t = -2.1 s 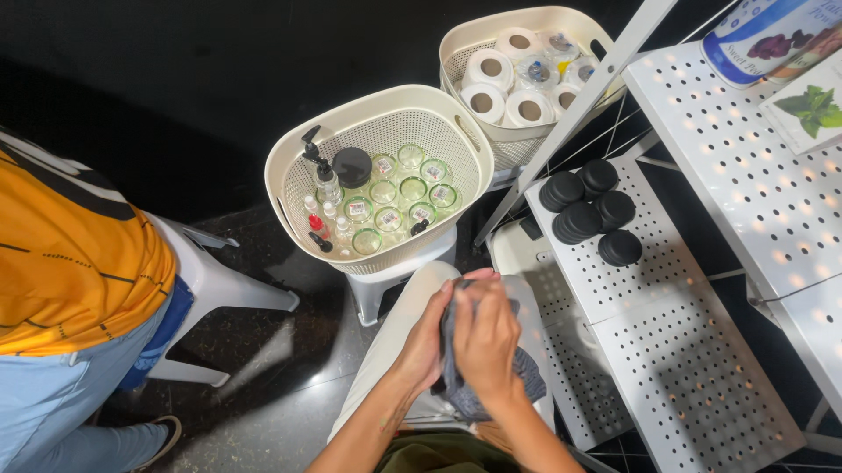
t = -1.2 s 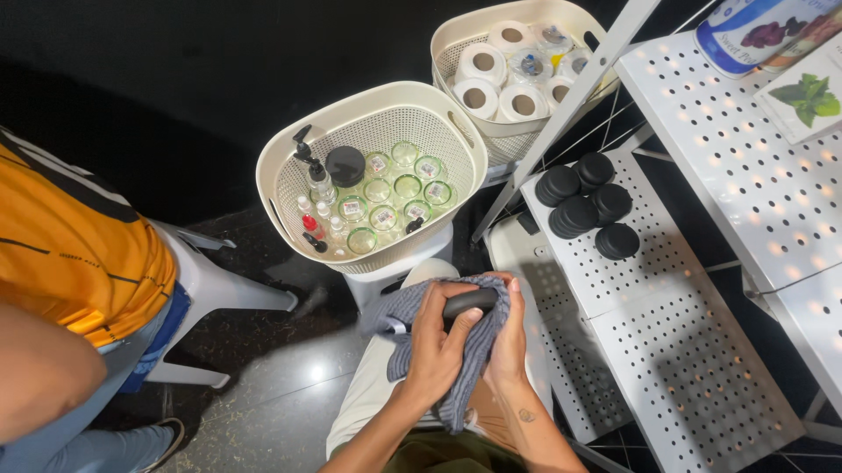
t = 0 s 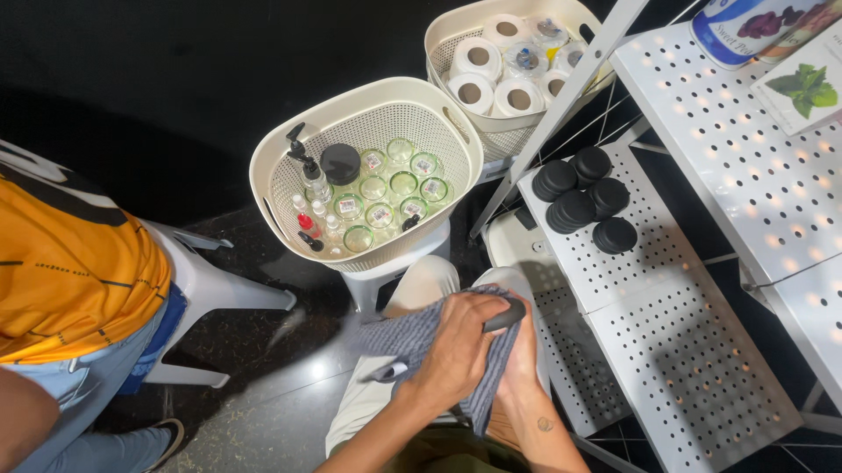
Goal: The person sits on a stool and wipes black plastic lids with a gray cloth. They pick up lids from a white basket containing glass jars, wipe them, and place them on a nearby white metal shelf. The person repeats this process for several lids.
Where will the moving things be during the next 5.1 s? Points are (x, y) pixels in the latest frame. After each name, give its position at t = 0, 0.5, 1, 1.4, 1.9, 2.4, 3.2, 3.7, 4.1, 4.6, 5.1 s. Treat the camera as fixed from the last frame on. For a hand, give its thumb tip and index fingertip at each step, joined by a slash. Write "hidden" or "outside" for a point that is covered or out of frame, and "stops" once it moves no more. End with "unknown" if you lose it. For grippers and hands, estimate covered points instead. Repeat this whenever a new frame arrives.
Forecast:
gray striped cloth: (421, 336) (486, 336) (474, 370) (511, 264) (402, 329) (452, 317) (475, 340) (481, 341) (480, 341) (488, 336) (497, 338)
round black plastic lid: (504, 315) (486, 306) (487, 298) (483, 301) (479, 304) (485, 303) hidden hidden hidden (489, 300) (500, 300)
left hand: (499, 331)/(506, 313) (478, 323)/(492, 307) (483, 310)/(490, 293) (468, 348)/(486, 319) (476, 317)/(486, 304) (482, 318)/(489, 302) (475, 317)/(488, 318) (463, 329)/(490, 306) (469, 320)/(488, 311) (492, 314)/(498, 298) (501, 315)/(510, 295)
right hand: (513, 299)/(505, 316) (522, 299)/(498, 285) (497, 300)/(494, 309) (517, 296)/(502, 312) (512, 304)/(483, 285) (518, 300)/(493, 287) (496, 299)/(471, 279) (504, 297)/(478, 276) (496, 294)/(476, 268) (517, 292)/(484, 272) (541, 290)/(518, 288)

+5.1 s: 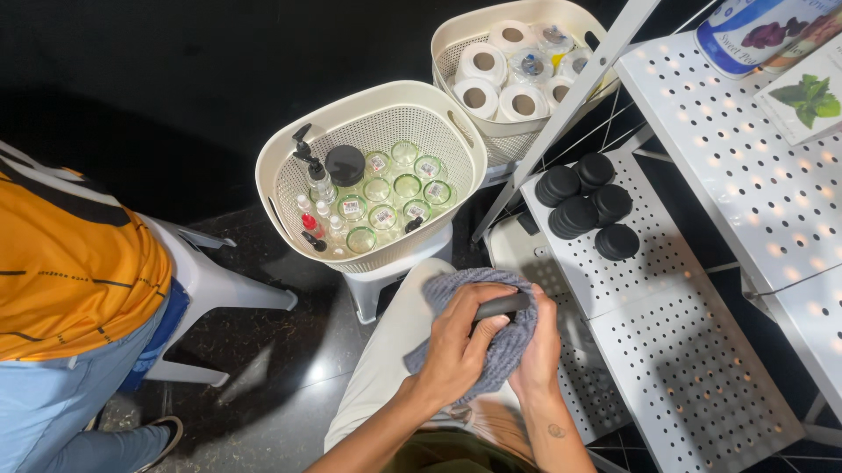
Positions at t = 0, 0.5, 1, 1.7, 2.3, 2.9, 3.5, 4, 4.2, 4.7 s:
gray striped cloth: (497, 344) (493, 345) (488, 345) (484, 351) (484, 352) (477, 336) (470, 328) (476, 295) (476, 318) (465, 293)
round black plastic lid: (501, 306) (495, 303) (493, 303) (469, 293) (451, 285) (458, 307) (449, 292) (453, 288) (452, 295) (455, 282)
left hand: (502, 320)/(511, 302) (494, 314)/(500, 298) (491, 316)/(496, 299) (471, 332)/(496, 309) (403, 267)/(440, 242) (448, 294)/(478, 268) (429, 282)/(463, 256) (433, 273)/(470, 250) (438, 275)/(474, 255) (438, 273)/(476, 255)
right hand: (542, 297)/(520, 294) (533, 303)/(513, 298) (532, 299)/(514, 289) (520, 300)/(494, 287) (535, 316)/(548, 310) (492, 296)/(495, 279) (479, 313)/(475, 303) (471, 315)/(456, 303) (486, 299)/(481, 288) (444, 318)/(440, 310)

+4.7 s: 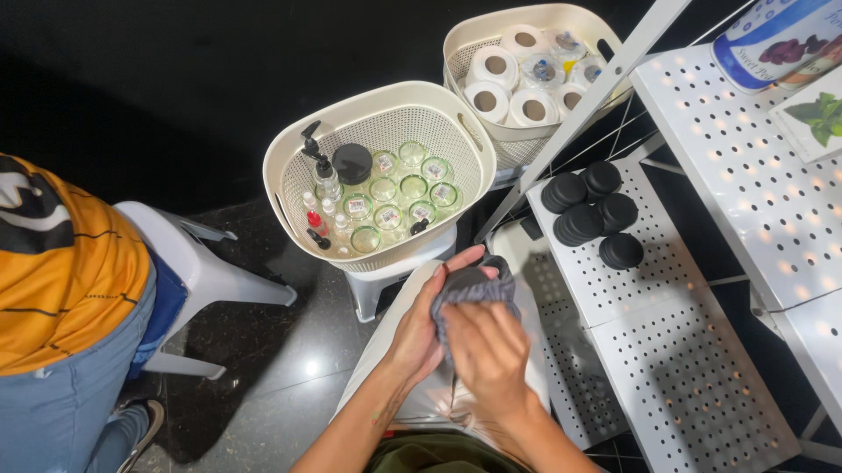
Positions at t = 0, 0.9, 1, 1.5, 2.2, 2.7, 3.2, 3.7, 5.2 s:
gray striped cloth: (474, 297) (461, 320) (469, 334) (473, 286) (471, 346) (465, 335) (474, 332) (472, 337) (468, 344)
round black plastic lid: (463, 285) (453, 291) (451, 294) (448, 303) (446, 282) (450, 302) (455, 312) (448, 307) (447, 303)
left hand: (447, 276)/(486, 259) (431, 268)/(469, 259) (430, 267)/(469, 260) (450, 273)/(487, 261) (418, 258)/(451, 248) (443, 280)/(489, 273) (448, 289)/(479, 280) (437, 279)/(482, 271) (440, 279)/(485, 267)
right hand: (451, 322)/(448, 313) (444, 341)/(443, 335) (472, 324)/(469, 313) (465, 303)/(460, 290) (482, 325)/(489, 312) (472, 311)/(475, 300) (491, 296)/(492, 286) (487, 307)/(489, 295) (479, 308)/(487, 298)

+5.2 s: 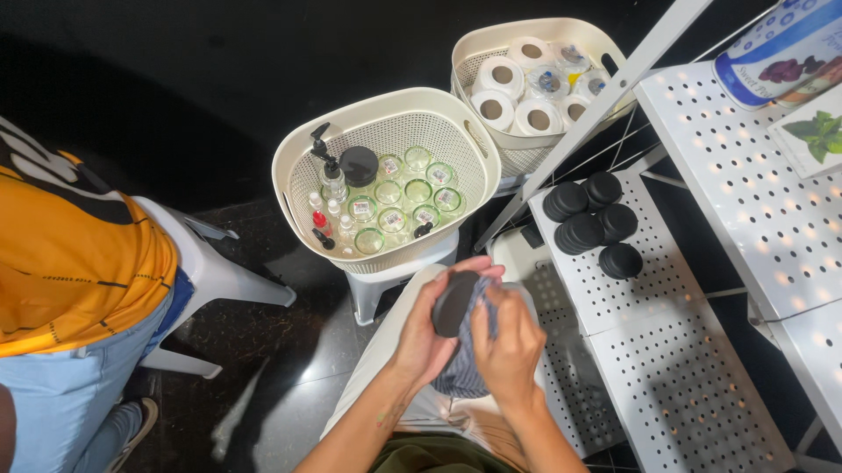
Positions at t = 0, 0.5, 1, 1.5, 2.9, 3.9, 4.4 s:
gray striped cloth: (468, 348) (476, 328) (465, 327) (466, 358) stops
round black plastic lid: (454, 304) (456, 310) (471, 300) (468, 294) (629, 262) stops
left hand: (447, 280)/(491, 270) (452, 286)/(494, 275) (456, 288)/(499, 281) (467, 282)/(478, 274) (631, 291)/(618, 260) (626, 288)/(611, 260) (403, 203)/(385, 186)
right hand: (484, 311)/(492, 301) (489, 304)/(494, 297) (465, 332)/(469, 326) (467, 382)/(449, 366) (639, 278)/(646, 273) (648, 277)/(663, 279) (454, 182)/(449, 161)

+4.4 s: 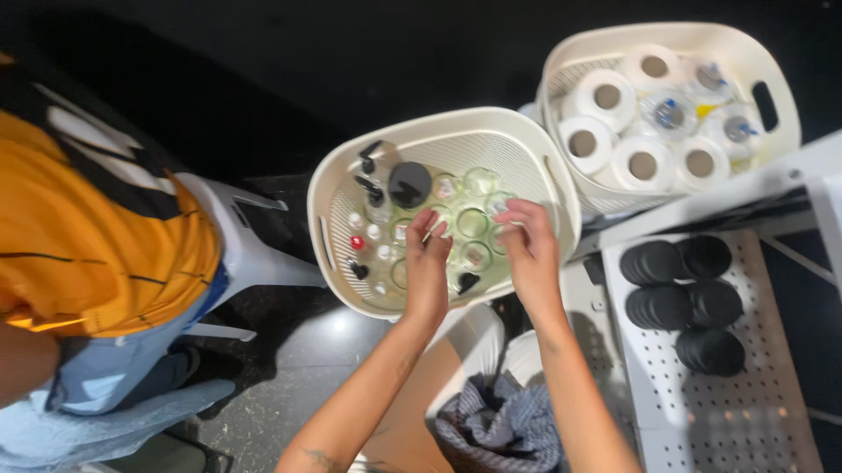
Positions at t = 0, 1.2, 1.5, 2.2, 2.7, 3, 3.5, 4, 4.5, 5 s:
gray striped cloth: (500, 423) (500, 423) (500, 423) (532, 468) (518, 454) (501, 462) outside outside (501, 445) (501, 446)
round black plastic lid: (409, 184) (432, 199) (460, 312) (477, 399) (488, 417) (486, 417) (468, 449) (466, 418) (475, 446) (473, 448)
left hand: (447, 249)/(431, 220) (432, 213)/(431, 210) (468, 307)/(475, 288) (457, 358)/(496, 347) (477, 383)/(511, 371) (477, 388)/(510, 371) outside/(518, 407) (451, 366)/(505, 355) (481, 392)/(532, 373) (472, 397)/(523, 375)
right hand: (513, 236)/(511, 210) (453, 209)/(455, 191) (490, 318)/(488, 294) outside (472, 450)/(470, 437) (449, 457)/(456, 456) outside outside (488, 434)/(504, 394) (500, 442)/(515, 408)

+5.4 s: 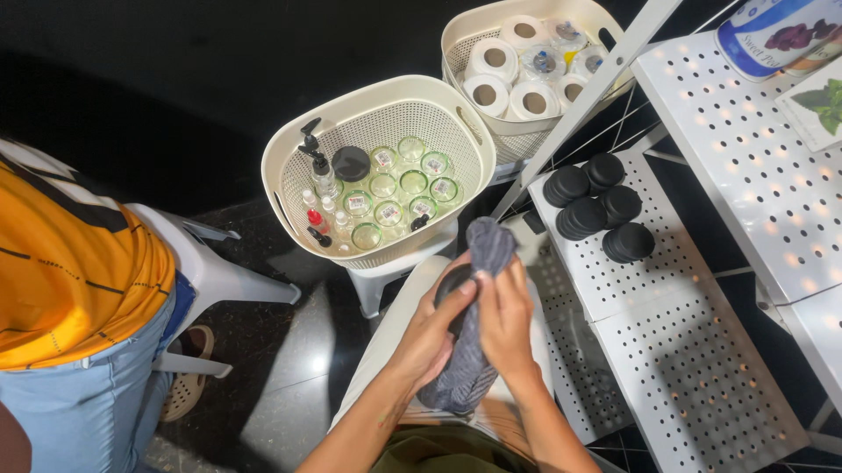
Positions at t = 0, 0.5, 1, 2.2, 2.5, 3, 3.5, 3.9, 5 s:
gray striped cloth: (471, 322) (464, 302) (458, 305) (466, 315) (472, 306) (499, 299) (481, 288) (468, 284) (488, 299)
left hand: (475, 286)/(481, 259) (441, 270)/(478, 272) (437, 284)/(471, 284) (422, 261)/(474, 245) (448, 276)/(484, 268) (482, 294)/(488, 275) (474, 303)/(477, 318) (489, 309)/(497, 291) (478, 306)/(495, 298)
right hand: (485, 282)/(480, 253) (456, 331)/(459, 296) (455, 330)/(454, 298) (474, 333)/(474, 302) (484, 309)/(482, 275) (508, 318)/(505, 305) (485, 301)/(489, 274) (512, 283)/(503, 278) (508, 284)/(499, 286)

